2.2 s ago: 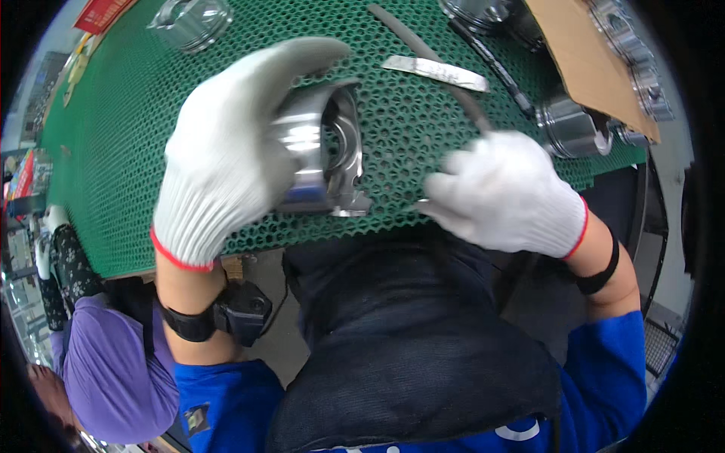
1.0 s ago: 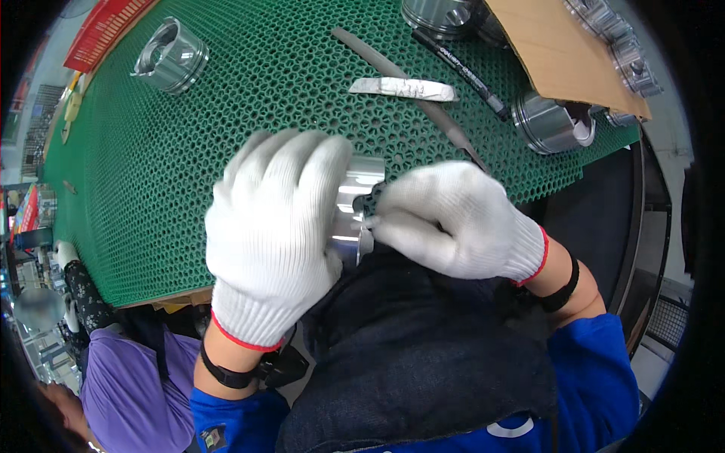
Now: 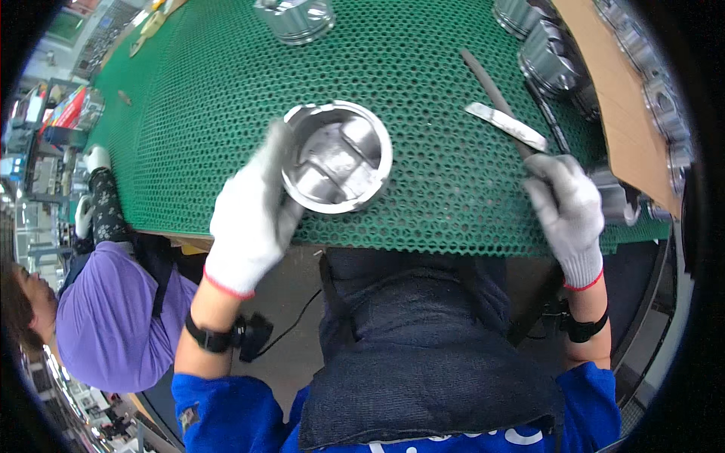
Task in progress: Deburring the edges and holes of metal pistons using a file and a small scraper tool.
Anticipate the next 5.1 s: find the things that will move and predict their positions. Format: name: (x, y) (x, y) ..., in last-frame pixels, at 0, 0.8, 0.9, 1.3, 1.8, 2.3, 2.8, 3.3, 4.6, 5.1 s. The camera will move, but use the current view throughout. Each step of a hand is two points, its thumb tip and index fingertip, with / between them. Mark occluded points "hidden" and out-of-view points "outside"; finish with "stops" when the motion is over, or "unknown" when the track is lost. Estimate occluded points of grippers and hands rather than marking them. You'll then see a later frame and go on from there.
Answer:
shiny metal piston: (336, 156) (152, 87) (149, 60) (149, 60) (149, 60) hidden hidden hidden hidden hidden
shiny metal piston: (296, 17) (296, 17) (296, 17) (272, 30) (348, 227) (333, 205) (318, 141) (303, 265) (306, 315) (347, 233)
knife with white taped handle: (506, 125) (500, 121) (507, 128) (505, 127) (505, 112) (510, 124) (512, 138) (471, 252) (440, 280) (461, 262)
left hand: (306, 184)/(277, 112) (169, 98)/(148, 77) (204, 67)/(187, 23) (294, 42)/(265, 48) (360, 281)/(350, 256) (254, 235)/(294, 185) (312, 177)/(290, 141) (223, 271)/(261, 197) (227, 252)/(273, 262) (309, 241)/(314, 198)
right hand: (528, 182)/(532, 162) (531, 161)/(528, 137) (532, 165)/(531, 143) (528, 166)/(529, 143) (529, 148)/(526, 127) (540, 154)/(533, 118) (536, 156)/(528, 133) (497, 231)/(486, 209) (466, 266)/(453, 251) (512, 234)/(496, 210)

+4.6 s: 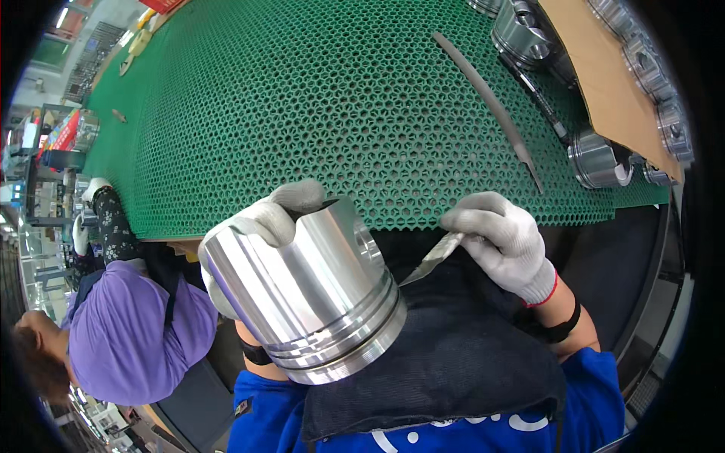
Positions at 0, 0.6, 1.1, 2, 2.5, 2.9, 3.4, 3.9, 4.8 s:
shiny metal piston: (308, 292) (340, 211) (292, 222) (357, 151) (340, 189) (331, 173) (351, 125) (346, 155) (416, 176)
knife with white taped handle: (437, 254) (454, 230) (456, 162) (441, 82) stops
small thin metal scraper: hidden hidden hidden (406, 128) (411, 227) (515, 192) (401, 106) (464, 210) (438, 175)
left hand: (231, 233)/(274, 240) (305, 216)/(307, 177) (172, 300)/(289, 164) (334, 124)/(321, 118) (372, 254)/(367, 232) (341, 221)/(321, 213) (338, 114)/(329, 103) (378, 223)/(376, 197) (391, 160)/(416, 120)
right hand: (461, 237)/(445, 221) (498, 197)/(476, 172) (493, 168)/(476, 136) (455, 146)/(426, 122) (425, 227)/(417, 219) (514, 161)/(471, 157) (439, 108)/(409, 89) (432, 170)/(408, 195) (447, 184)/(456, 189)

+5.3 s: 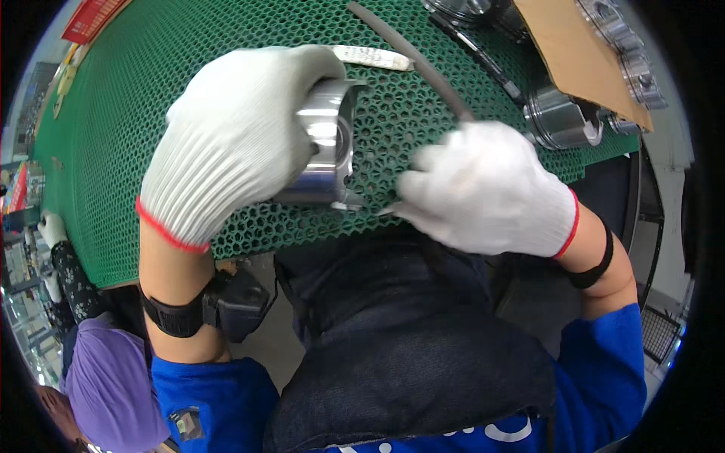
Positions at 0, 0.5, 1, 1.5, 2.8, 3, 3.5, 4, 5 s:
shiny metal piston: (321, 145) (239, 198) (241, 193) (250, 189) (250, 196) (260, 190) (340, 212) (331, 156) (249, 172)
long gray metal file: (421, 66) (418, 99) (294, 126) (280, 155) (401, 47) (424, 71) (424, 71) (424, 71) (444, 124)
small thin metal scraper: (387, 211) hidden hidden hidden hidden hidden (356, 230) (353, 190) hidden
left hand: (303, 120)/(316, 67) (297, 260)/(171, 176) (286, 220)/(185, 171) (296, 217)/(204, 165) (275, 254)/(176, 211) (238, 204)/(197, 150) (315, 214)/(319, 145) (299, 130)/(316, 84) (271, 233)/(245, 209)
right hand: (415, 208)/(440, 199) (475, 169)/(471, 127) (474, 241)/(438, 190) (431, 174)/(349, 143) (473, 125)/(454, 58) (481, 144)/(472, 111) (367, 238)/(373, 227) (362, 194)/(383, 183) (483, 205)/(482, 158)

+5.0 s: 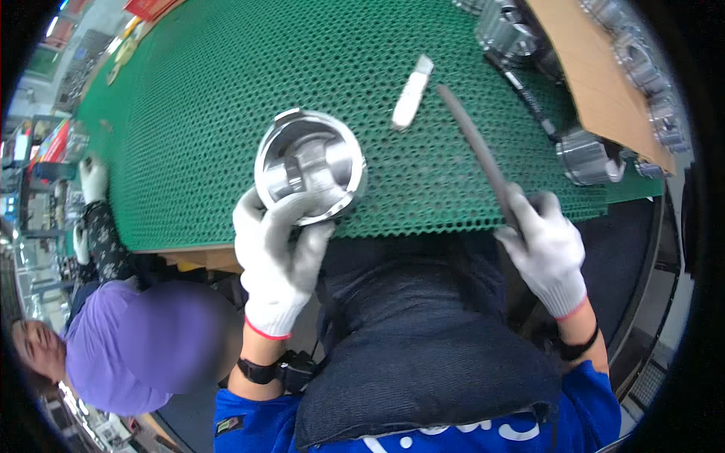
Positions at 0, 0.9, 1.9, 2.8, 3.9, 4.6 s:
shiny metal piston: (310, 165) (240, 226) (230, 186) (274, 189) (119, 147) (101, 161)
long gray metal file: (481, 153) (379, 63) (475, 166) (315, 189) (422, 102) (422, 102)
left hand: (319, 223)/(301, 197) (316, 237)/(266, 183) (331, 239)/(211, 177) (252, 218)/(220, 166) (132, 155)/(129, 137) (254, 232)/(244, 202)
right hand: (507, 230)/(511, 187) (451, 125)/(425, 72) (515, 239)/(517, 202) (402, 229)/(347, 182) unknown

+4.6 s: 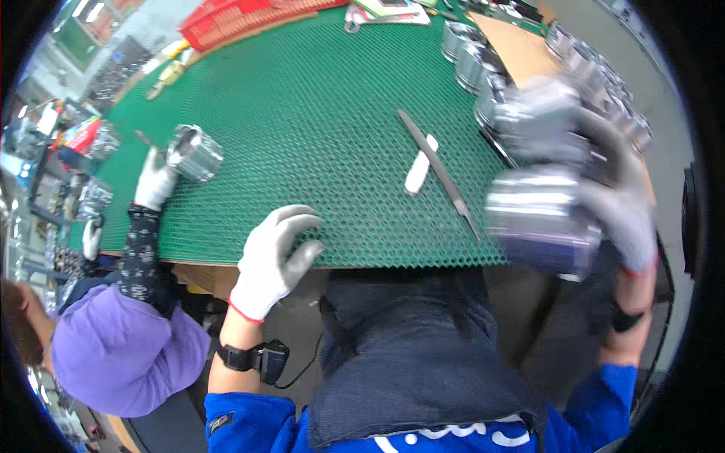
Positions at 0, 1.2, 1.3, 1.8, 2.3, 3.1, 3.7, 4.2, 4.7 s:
shiny metal piston: (544, 221) (363, 192) stops
shiny metal piston: (544, 119) (358, 131) stops
left hand: (315, 246)/(314, 221) (283, 408)/(286, 407) (284, 407)/(286, 406) (294, 405)/(296, 404) (333, 446)/(331, 444) (331, 427)/(331, 426) (296, 383)/(297, 385) (322, 380)/(323, 379) (289, 333)/(295, 330)
right hand: (576, 187)/(571, 114) (495, 361)/(499, 359) (496, 361)/(500, 360) (502, 358)/(503, 356) (511, 326)/(511, 324) (513, 315)/(511, 314) (503, 324)/(503, 324) (516, 349)/(515, 346) (530, 308)/(526, 297)

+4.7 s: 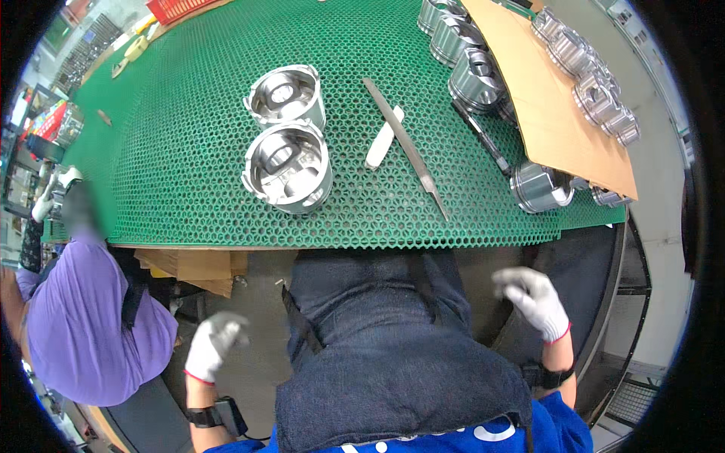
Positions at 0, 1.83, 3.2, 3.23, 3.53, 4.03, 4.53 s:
shiny metal piston: (288, 168) (250, 202) (314, 180) (315, 180) (309, 194) (311, 162) (328, 160)
knife with white taped handle: (384, 138) (385, 191) hidden hidden (425, 154) stops
small thin metal scraper: hidden hidden (331, 166) (331, 166) (378, 185) (454, 221) (354, 174)
left hand: (234, 334)/(241, 331) (183, 208)/(230, 172) (290, 162)/(288, 152) (289, 165)/(286, 156) (324, 271)/(325, 237) (364, 277)/(347, 234) (317, 203)/(318, 179)
right hand: (498, 294)/(493, 281) (408, 209)/(398, 180) (384, 173)/(356, 156) (379, 175)/(352, 160) (379, 236)/(364, 225) (452, 180)/(417, 185) (391, 194)/(375, 181)

